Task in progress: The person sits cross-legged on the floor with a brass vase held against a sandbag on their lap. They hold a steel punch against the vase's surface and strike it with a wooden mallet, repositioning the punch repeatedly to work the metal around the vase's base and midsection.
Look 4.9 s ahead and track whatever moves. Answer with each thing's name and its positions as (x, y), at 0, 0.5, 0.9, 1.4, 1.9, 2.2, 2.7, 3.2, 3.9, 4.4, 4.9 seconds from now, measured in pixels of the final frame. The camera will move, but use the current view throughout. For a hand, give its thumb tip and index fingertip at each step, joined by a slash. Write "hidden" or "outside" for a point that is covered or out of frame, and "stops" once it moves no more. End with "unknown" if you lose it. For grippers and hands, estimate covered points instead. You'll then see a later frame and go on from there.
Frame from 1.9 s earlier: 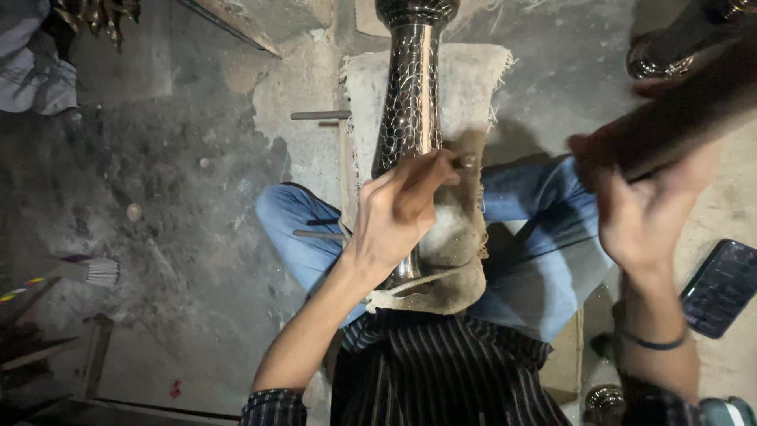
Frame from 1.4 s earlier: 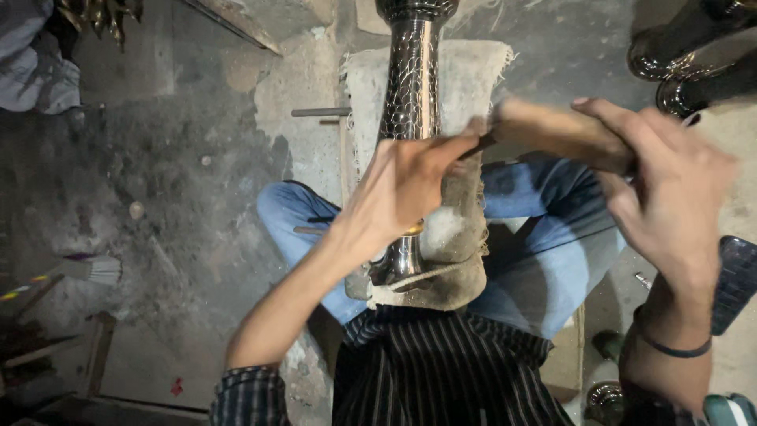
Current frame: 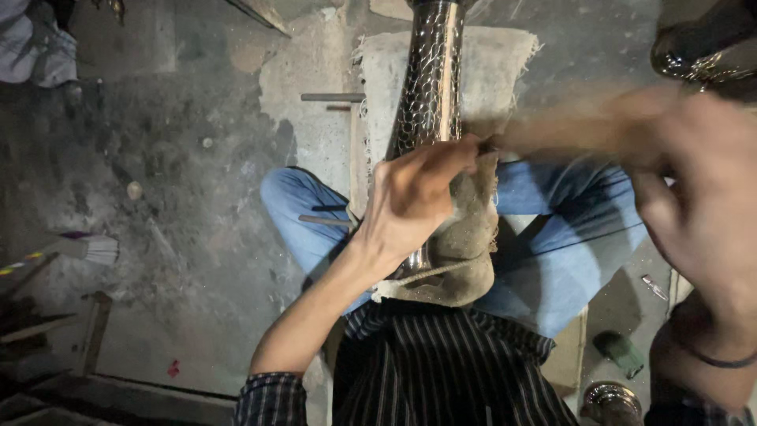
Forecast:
wooden mallet: (591, 133) (631, 103) (687, 98) (666, 80) (677, 106) (594, 118) (595, 102) (651, 69) (589, 125) (650, 155) (586, 121)
steel punch: (475, 149) (449, 148) (455, 151) (489, 131) (499, 143) (485, 141) (438, 147) (448, 145) (456, 145) (481, 147) (455, 150)
left hand: (436, 171)/(472, 146) (433, 171)/(445, 138) (433, 165)/(455, 143) (442, 146)/(499, 111) (455, 144)/(512, 128) (447, 142)/(494, 128) (423, 161)/(436, 144) (427, 164)/(446, 136) (436, 157)/(457, 141) (452, 154)/(496, 135) (419, 153)/(452, 141)
right hand: (616, 150)/(657, 81) (637, 155)/(668, 88) (599, 140)/(615, 89) (614, 136)/(664, 84) (589, 164)/(634, 136) (597, 149)/(620, 87) (638, 162)/(634, 101) (570, 125)/(566, 89) (599, 175)/(623, 125) (586, 170)/(645, 130) (615, 154)/(613, 99)

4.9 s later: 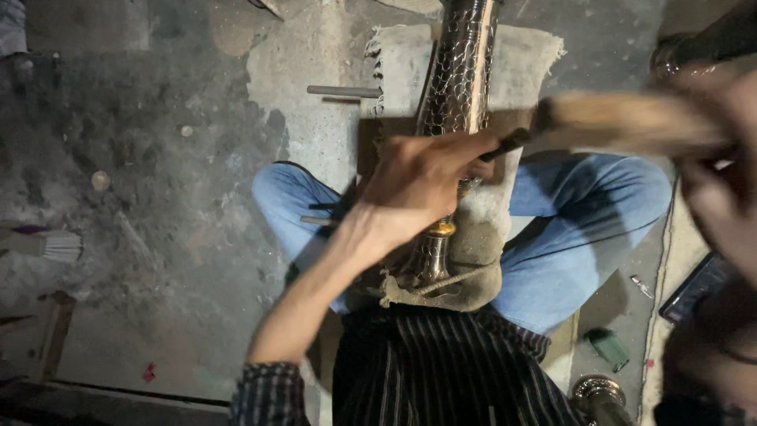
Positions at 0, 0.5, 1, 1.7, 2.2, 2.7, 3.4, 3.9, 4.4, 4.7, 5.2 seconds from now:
wooden mallet: (633, 124) (652, 60) (562, 118) (715, 117) (687, 84) (639, 62) (575, 110) (597, 132) (538, 89) (613, 46) (674, 153)
steel punch: (497, 149) (454, 159) (461, 157) (515, 147) (477, 141) (468, 147) (451, 151) (431, 133) (448, 138) (474, 127) (503, 133)
left hand: (455, 151)/(495, 140) (447, 163)/(456, 158) (447, 166)/(463, 148) (498, 155)/(535, 135) (460, 152)/(479, 137) (458, 159)/(475, 133) (444, 174)/(448, 137) (442, 138)/(441, 120) (444, 146)/(450, 137) (450, 146)/(471, 122) (478, 140)/(505, 128)
right hand: (662, 160)/(667, 103) (633, 133)/(613, 62) (643, 155)/(609, 59) (644, 155)/(681, 137) (627, 123)/(631, 95) (610, 114)/(607, 59) (613, 132)/(617, 40) (559, 150)/(593, 129) (574, 97)/(591, 52) (593, 100)/(601, 62) (669, 119)/(666, 135)

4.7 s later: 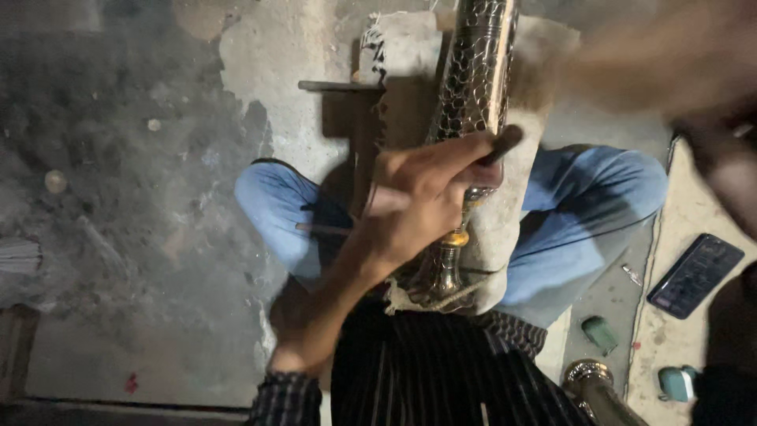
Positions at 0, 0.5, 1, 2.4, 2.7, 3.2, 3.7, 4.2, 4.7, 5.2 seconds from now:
wooden mallet: (651, 65) (694, 171) (657, 90) (558, 67) (634, 60) (524, 155) (516, 193) (558, 209) hidden hidden
steel punch: (496, 149) (527, 156) (498, 158) (450, 175) (449, 189) (434, 194) (412, 219) (330, 242) (349, 291) (353, 292)
engraved brass vase: (473, 101) (473, 101) (473, 101) (473, 101) (473, 101) (473, 101) (473, 101) (473, 101) (445, 162) (447, 160)
left hand: (467, 168)/(494, 144) (497, 161)/(531, 152) (477, 169)/(503, 151) (456, 196)/(464, 164) (451, 204)/(461, 184) (445, 222)/(449, 200) (444, 211)/(432, 191) (354, 253)/(349, 248) (403, 308)/(382, 307) (391, 301)/(371, 314)
right hand: (626, 122)/(635, 80) (693, 138)/(684, 151) (648, 101)/(660, 84) (600, 54)/(585, 33) (614, 92)/(611, 43) (574, 154)/(530, 103) (629, 192)/(562, 121) (546, 241)/(581, 218) (443, 330)/(458, 327) (457, 318)/(464, 316)

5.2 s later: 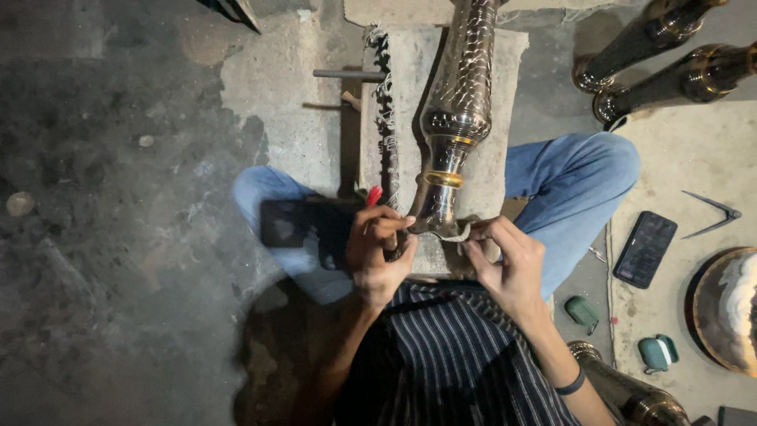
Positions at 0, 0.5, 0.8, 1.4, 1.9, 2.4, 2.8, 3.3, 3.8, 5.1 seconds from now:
wooden mallet: hidden hidden hidden hidden hidden hidden hidden hidden (509, 204) (621, 242)
steel punch: (381, 219) (384, 218) (379, 223) (392, 222) (414, 229) (382, 220) (379, 221) (379, 217) (410, 156) (511, 208)
engraved brass vase: (459, 85) (457, 83) (458, 80) (457, 82) (454, 87) (452, 87) (454, 94) (455, 98) (458, 111) (458, 111)
left hand: (412, 231)/(402, 229) (410, 231)/(406, 222) (415, 229)/(400, 223) (414, 230)/(412, 232) (424, 260)/(424, 245) (414, 233)/(400, 238) (409, 233)/(399, 226) (406, 230)/(392, 225) (415, 172)/(412, 153) (483, 215)/(539, 193)
right hand: (470, 242)/(477, 235) (462, 244)/(466, 230) (477, 252)/(473, 230) (468, 256)/(464, 237) (472, 244)/(469, 235) (477, 237)/(480, 236) (458, 247)/(462, 232) (462, 245)/(478, 233) (500, 204)/(503, 189) (592, 246)/(623, 234)

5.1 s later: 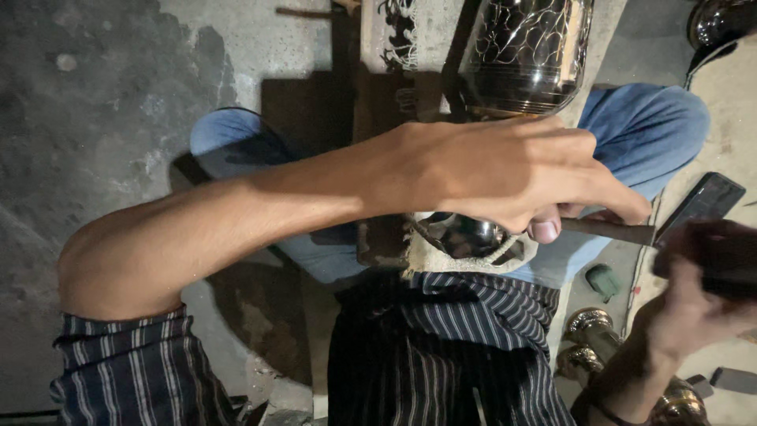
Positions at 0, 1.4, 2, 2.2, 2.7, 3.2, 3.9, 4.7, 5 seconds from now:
wooden mallet: (716, 254) (714, 244) (700, 255) (726, 252) (730, 260) (681, 260) (744, 280) (695, 248) (563, 240)
steel punch: (591, 228) (589, 231) (589, 235) (585, 236) (578, 239) (567, 242) (561, 244) (464, 147) (447, 132)
left hand: (541, 226)/(649, 218) (542, 232)/(634, 215) (541, 233)/(625, 223) (539, 239)/(621, 227) (532, 234)/(605, 233) (535, 244)/(597, 237) (525, 230)/(585, 235) (503, 166)/(521, 155) (481, 174)/(470, 156)
right hand: (671, 253)/(720, 243) (670, 253)/(701, 229) (701, 257)/(690, 243) (687, 250)/(698, 245) (687, 261)/(718, 234) (683, 266)/(705, 228) (685, 276)/(727, 243) (571, 252)/(603, 225) (527, 258)/(539, 225)

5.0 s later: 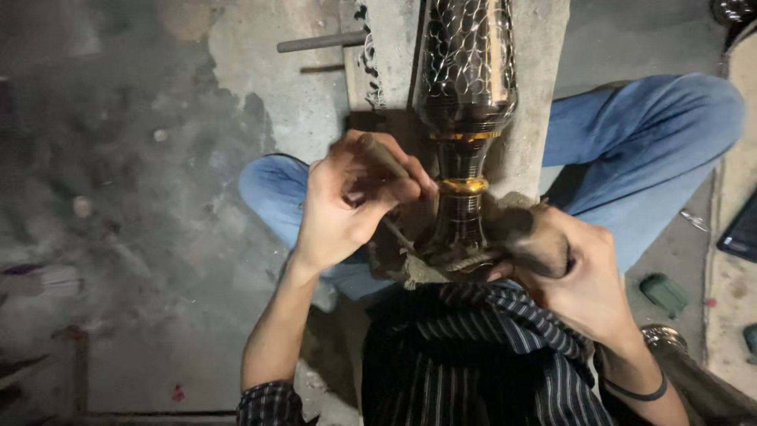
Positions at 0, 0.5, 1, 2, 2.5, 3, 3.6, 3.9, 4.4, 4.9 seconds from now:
wooden mallet: (532, 243) (686, 203) (671, 151) (754, 59) (607, 133) (746, 79) (613, 155) (719, 149) (660, 169) (635, 186)
steel punch: (381, 160) (534, 180) (562, 177) (530, 182) (503, 194) (538, 174) (557, 183) (569, 198) (570, 186) (571, 203)
left hand: (417, 189)/(402, 177) (509, 212)/(542, 164) (529, 198)/(573, 149) (495, 215)/(533, 163) (493, 220)/(524, 179) (483, 208)/(532, 156) (505, 207)/(562, 163) (505, 215)/(586, 179) (505, 198)/(587, 160) (518, 195)/(598, 178)
right hand: (500, 262)/(507, 230) (632, 194)/(662, 183) (638, 175)/(670, 155) (676, 105)/(710, 32) (676, 158)/(641, 80) (669, 144)/(740, 79) (608, 180)/(626, 129) (630, 190)/(688, 133) (598, 207)/(645, 167) (622, 207)/(655, 164)

